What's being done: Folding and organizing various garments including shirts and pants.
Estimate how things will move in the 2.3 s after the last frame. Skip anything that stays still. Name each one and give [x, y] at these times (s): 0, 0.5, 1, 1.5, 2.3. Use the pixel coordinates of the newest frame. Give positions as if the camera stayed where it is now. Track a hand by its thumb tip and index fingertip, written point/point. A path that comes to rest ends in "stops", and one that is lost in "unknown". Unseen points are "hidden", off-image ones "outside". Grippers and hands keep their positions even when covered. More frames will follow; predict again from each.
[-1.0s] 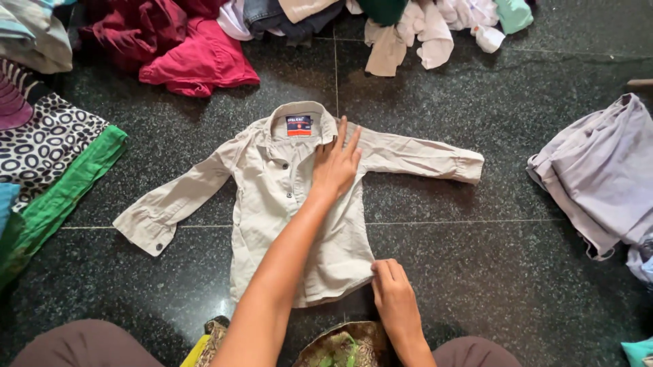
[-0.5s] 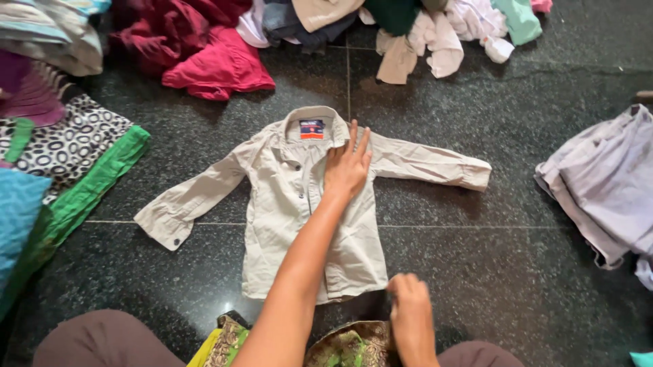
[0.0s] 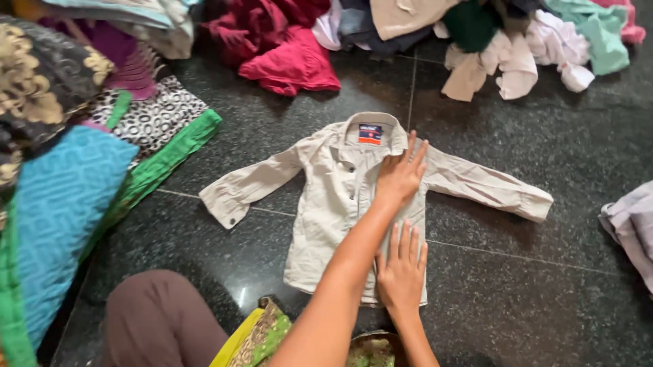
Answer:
light beige child's button-up shirt: [357, 209] [364, 212] [368, 219] [369, 210] [366, 211]
left hand: [424, 167]/[425, 140] [351, 291]/[350, 271] [334, 254]/[334, 247] [361, 174]/[359, 147] [358, 158]/[368, 149]
right hand: [377, 252]/[397, 225] [379, 247]/[391, 222] [371, 259]/[378, 233] [316, 265]/[329, 236] [341, 285]/[356, 270]

